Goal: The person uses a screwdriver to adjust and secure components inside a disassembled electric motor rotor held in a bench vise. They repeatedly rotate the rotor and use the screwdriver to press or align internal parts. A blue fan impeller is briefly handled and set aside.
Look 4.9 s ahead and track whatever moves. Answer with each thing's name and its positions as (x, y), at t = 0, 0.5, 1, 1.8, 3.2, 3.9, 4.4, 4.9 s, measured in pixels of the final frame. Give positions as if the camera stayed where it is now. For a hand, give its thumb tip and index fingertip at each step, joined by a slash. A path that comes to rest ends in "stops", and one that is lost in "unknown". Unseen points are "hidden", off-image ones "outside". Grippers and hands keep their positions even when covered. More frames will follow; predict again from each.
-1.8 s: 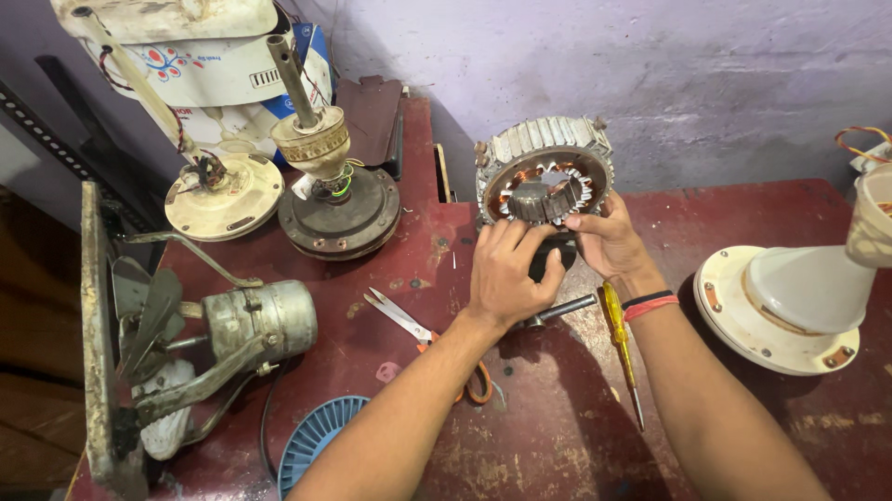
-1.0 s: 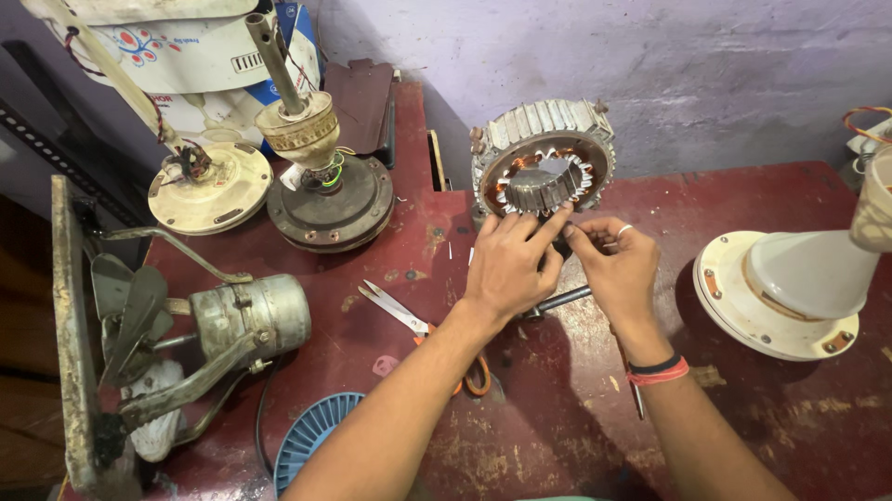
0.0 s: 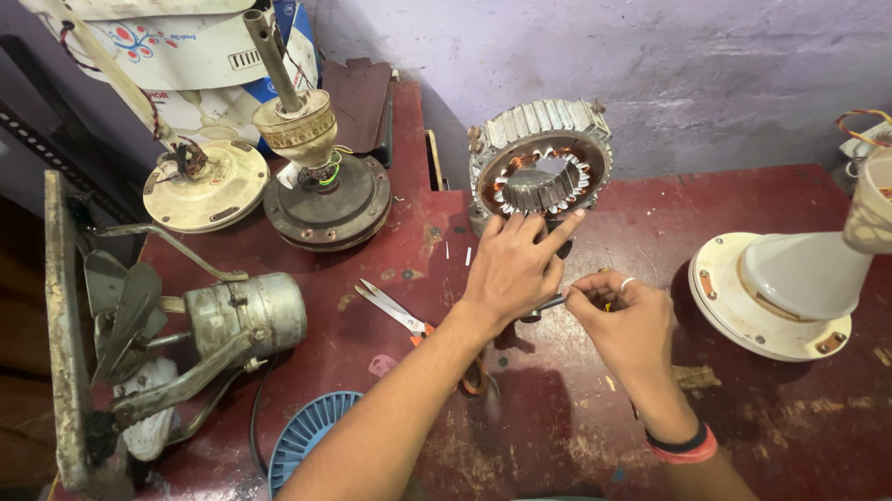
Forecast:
blue plastic spool of copper wire: (316, 443) (316, 443) (316, 443) (316, 443) (332, 351) (247, 422) (425, 303) (429, 376)
left hand: (553, 256)/(582, 210) (555, 252)/(575, 210) (551, 256)/(565, 215) (540, 234)/(547, 220) (270, 390)/(281, 296) (244, 493)/(126, 342) (383, 364)/(326, 218) (323, 396)/(375, 262)
right hand: (574, 291)/(578, 285) (596, 233)/(601, 228) (580, 198)/(583, 188) (591, 353)/(594, 342) (614, 335)/(601, 335) (683, 305)/(679, 269) (517, 360)/(515, 222) (531, 296)/(516, 298)

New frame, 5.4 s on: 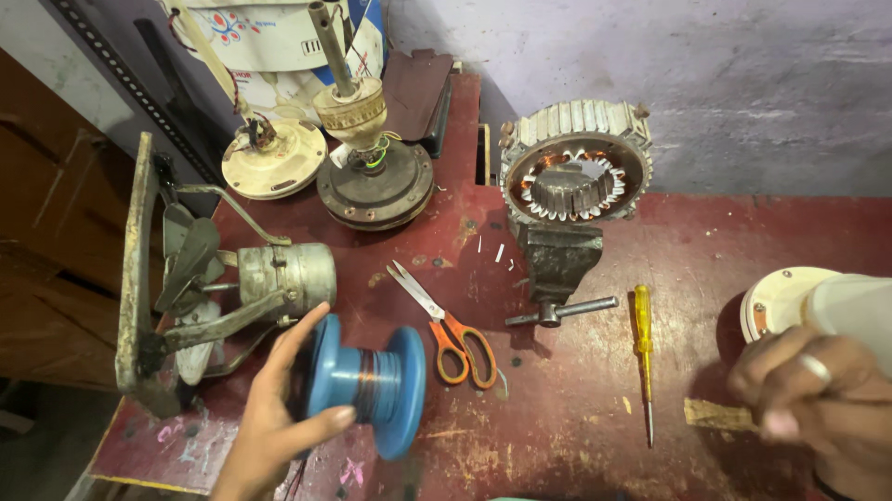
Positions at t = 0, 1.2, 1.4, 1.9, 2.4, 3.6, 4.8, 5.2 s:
left hand: (349, 419)/(324, 311) (426, 429)/(402, 309) (522, 328)/(516, 286) (586, 279)/(584, 271) (589, 276)/(588, 264) (615, 226)/(616, 242) (602, 197)/(608, 218) (611, 205)/(614, 228)
right hand: (762, 429)/(773, 440) (677, 322)/(678, 290) (655, 222)/(724, 127) (597, 209)/(614, 151) (597, 207)/(607, 149) (632, 185)/(603, 161) stops

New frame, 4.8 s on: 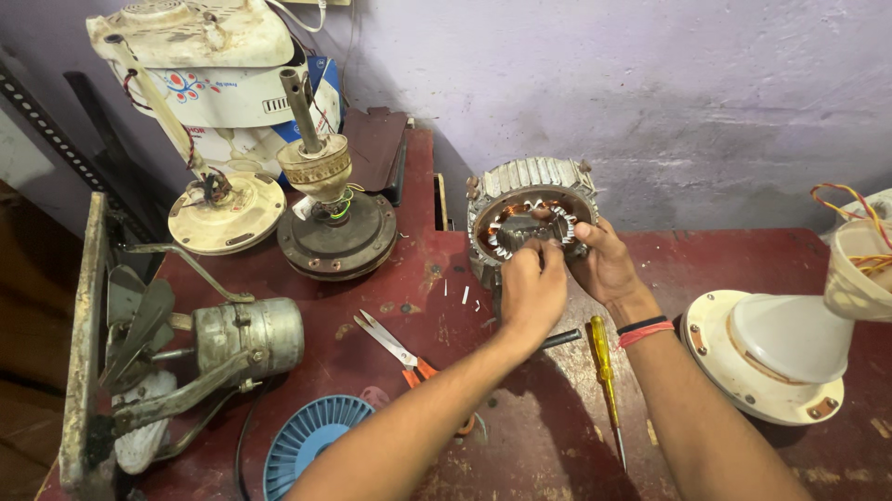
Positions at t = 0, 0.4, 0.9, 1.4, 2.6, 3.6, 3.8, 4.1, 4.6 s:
left hand: (554, 241)/(560, 259) (561, 247)/(566, 267) (562, 264)/(565, 281) (565, 281)/(562, 287) (561, 296)/(561, 303) (548, 492)/(529, 480) (571, 449)/(544, 437) (556, 283)/(553, 277) (539, 287)/(561, 248)
right hand: (579, 227)/(547, 205) (579, 228)/(549, 209) (577, 227)/(552, 211) (560, 241)/(556, 208) (542, 257)/(549, 209) (547, 262)/(549, 214) (550, 261)/(555, 205) (582, 268)/(599, 238) (575, 305)/(577, 297)

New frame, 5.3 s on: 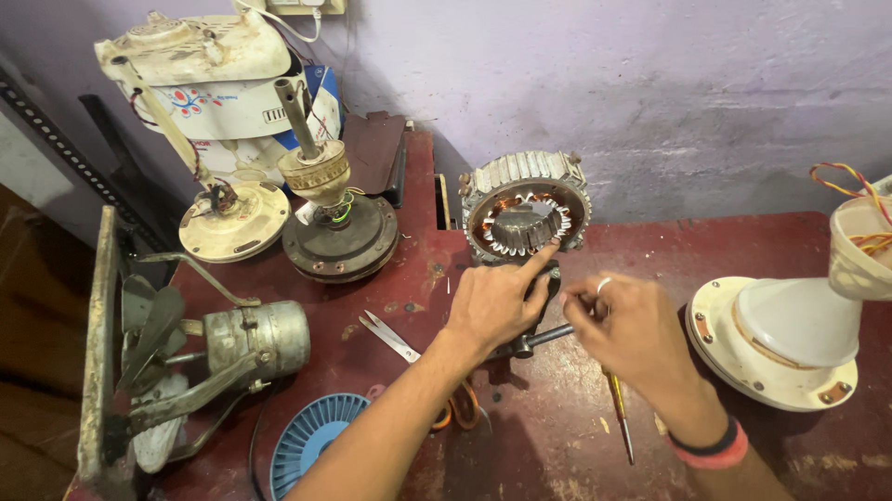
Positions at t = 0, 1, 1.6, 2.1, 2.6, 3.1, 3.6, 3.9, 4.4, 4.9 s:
left hand: (546, 280)/(555, 242) (519, 279)/(530, 238) (536, 251)/(531, 236) (538, 252)/(523, 220) (532, 253)/(521, 218) (537, 254)/(523, 219) (543, 255)/(525, 211) (547, 258)/(535, 213) stops
right hand: (570, 300)/(569, 289) (538, 240)/(548, 226) (553, 264)/(558, 254) (542, 244)/(549, 237) (552, 259)/(557, 251) (547, 252)/(554, 245) (547, 254)/(554, 244) (551, 251)/(559, 243) (559, 249)/(564, 242) (561, 250)/(566, 244)

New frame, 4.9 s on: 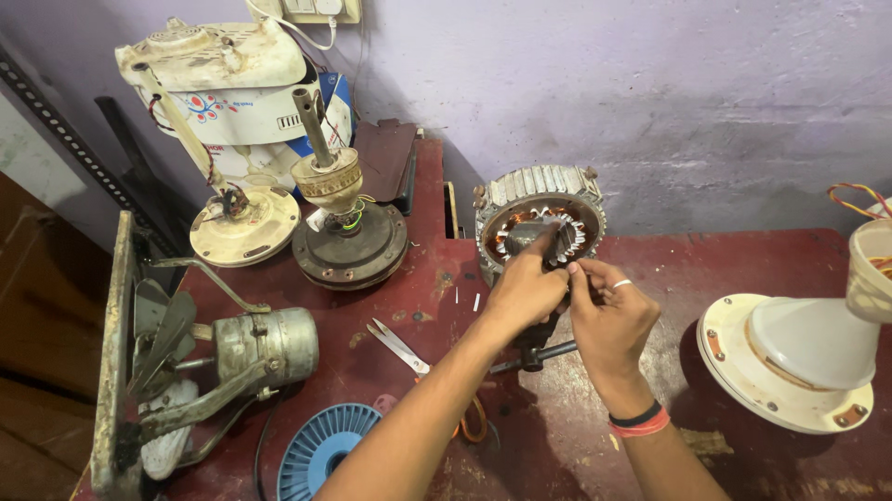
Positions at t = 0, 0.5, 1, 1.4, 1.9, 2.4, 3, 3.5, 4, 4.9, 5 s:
left hand: (561, 273)/(550, 225) (561, 259)/(545, 213) (558, 273)/(550, 225) (537, 260)/(529, 238) (554, 265)/(543, 230) (555, 269)/(532, 229) (546, 273)/(535, 246) (551, 272)/(551, 252) (549, 277)/(551, 252) (549, 278)/(550, 265) (549, 277)/(549, 267)
right hand: (575, 265)/(579, 259) (575, 268)/(579, 257) (577, 278)/(581, 267) (587, 289)/(592, 281) (583, 283)/(605, 265) (567, 262)/(559, 212) (559, 267)/(557, 221) stops

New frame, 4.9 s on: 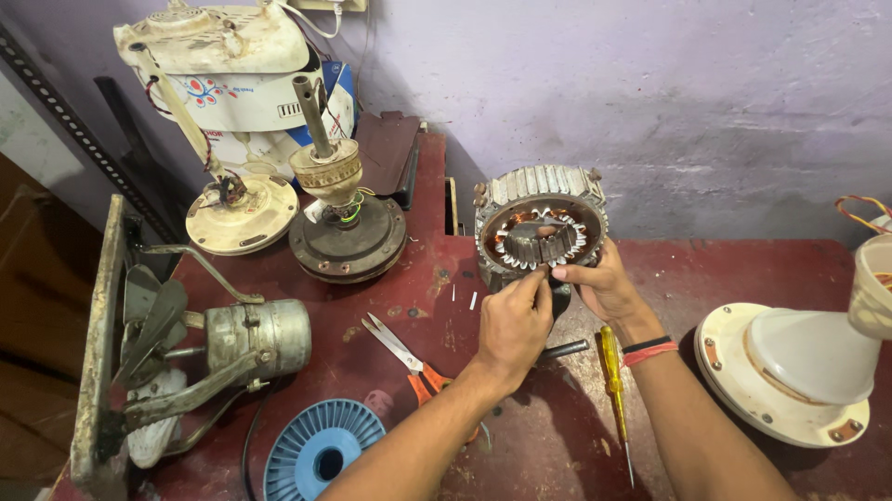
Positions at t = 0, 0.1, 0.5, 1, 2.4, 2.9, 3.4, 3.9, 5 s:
left hand: (545, 281)/(547, 269) (545, 281)/(546, 270) (548, 283)/(548, 276) (549, 287)/(549, 275) (587, 336)/(596, 328) (578, 376)/(582, 365) (567, 388)/(572, 376) (548, 291)/(551, 274) (542, 288)/(550, 271)

